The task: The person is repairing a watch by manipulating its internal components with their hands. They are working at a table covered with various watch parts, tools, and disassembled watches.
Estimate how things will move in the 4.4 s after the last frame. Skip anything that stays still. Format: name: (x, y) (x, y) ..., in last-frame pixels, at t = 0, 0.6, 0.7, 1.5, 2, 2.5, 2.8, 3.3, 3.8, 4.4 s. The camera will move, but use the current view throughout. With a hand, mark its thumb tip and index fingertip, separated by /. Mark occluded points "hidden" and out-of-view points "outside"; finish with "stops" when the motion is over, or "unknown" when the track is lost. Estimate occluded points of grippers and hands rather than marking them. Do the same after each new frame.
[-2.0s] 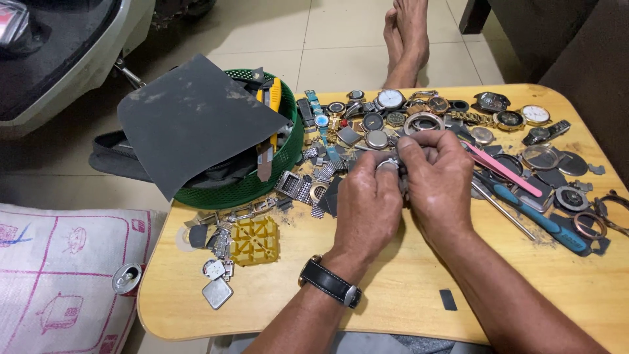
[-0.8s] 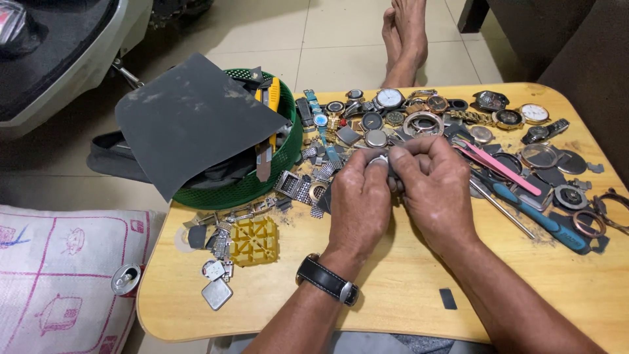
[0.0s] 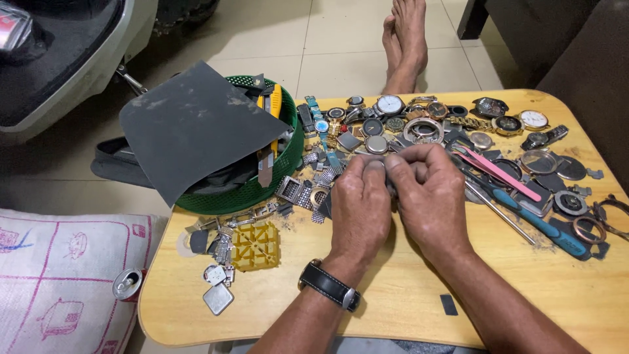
right hand: (392, 160)/(397, 159) (394, 157)/(399, 145) (395, 155)/(404, 142) (397, 161)/(403, 151) (400, 161)/(404, 152) (405, 157)/(409, 148) (402, 160)/(407, 150) (406, 154)/(413, 145) (397, 161)/(402, 152) (392, 163)/(396, 156)

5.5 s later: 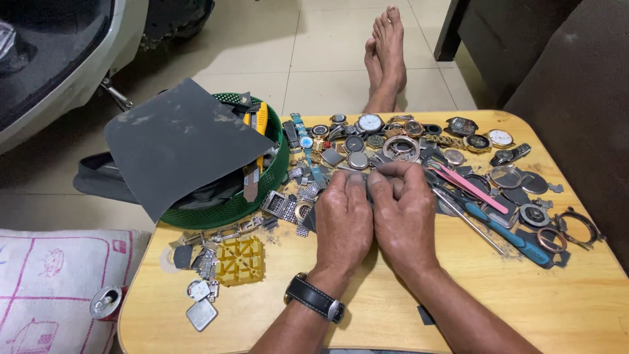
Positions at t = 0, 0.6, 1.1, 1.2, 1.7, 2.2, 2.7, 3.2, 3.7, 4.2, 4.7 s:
right hand: (374, 176)/(378, 168) (379, 170)/(383, 164) (380, 168)/(378, 165) (381, 164)/(379, 158) (372, 170)/(379, 171) (374, 171)/(386, 171) (376, 176)/(386, 174) (378, 171)/(390, 168) (375, 175)/(390, 163) (378, 176)/(390, 165) (383, 171)/(397, 158)

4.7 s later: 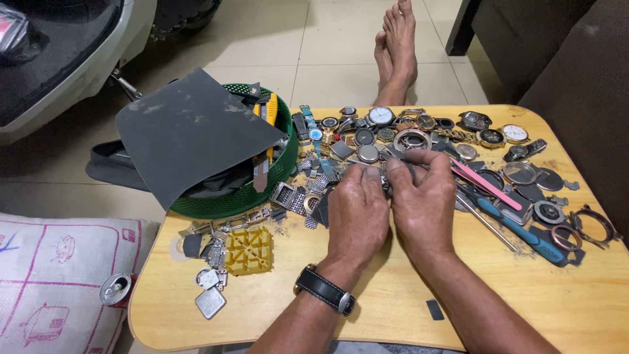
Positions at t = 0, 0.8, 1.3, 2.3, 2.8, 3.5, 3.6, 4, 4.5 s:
right hand: (394, 162)/(409, 149) (386, 169)/(396, 159) (386, 173)/(382, 162) (391, 175)/(386, 164) (397, 172)/(406, 159) (389, 176)/(396, 161) (388, 174)/(396, 162) (396, 170)/(396, 160) (394, 170)/(393, 158)

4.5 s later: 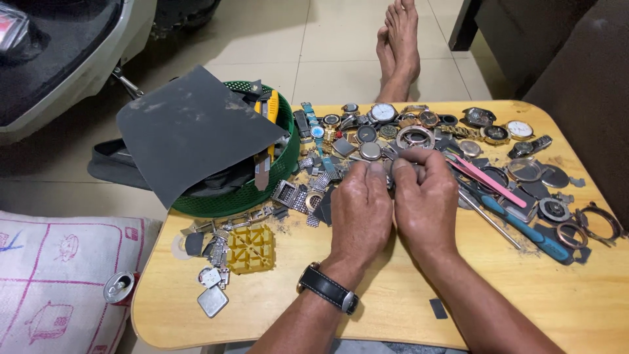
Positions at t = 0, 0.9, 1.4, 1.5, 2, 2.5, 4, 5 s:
small dark sandpaper piece: hidden hidden hidden hidden (399, 168) (387, 175) (389, 186) (391, 186)
right hand: (398, 168)/(397, 156) (389, 172)/(391, 163) (391, 173)/(388, 161) (393, 172)/(392, 161) (411, 156)/(416, 147) (397, 181)/(385, 174) (392, 166)/(395, 158) (391, 168)/(392, 157)

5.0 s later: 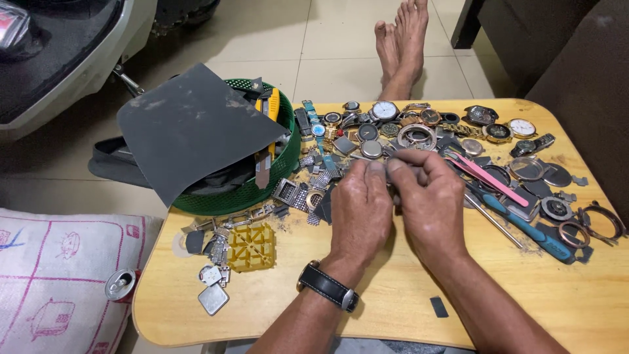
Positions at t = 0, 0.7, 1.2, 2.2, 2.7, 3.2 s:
small dark sandpaper piece: (390, 184) hidden hidden hidden hidden (387, 171)
left hand: (367, 164)/(388, 176) (377, 165)/(387, 182) (375, 162)/(386, 184) (374, 157)/(390, 179) (375, 154)/(387, 181) (377, 170)/(392, 171)

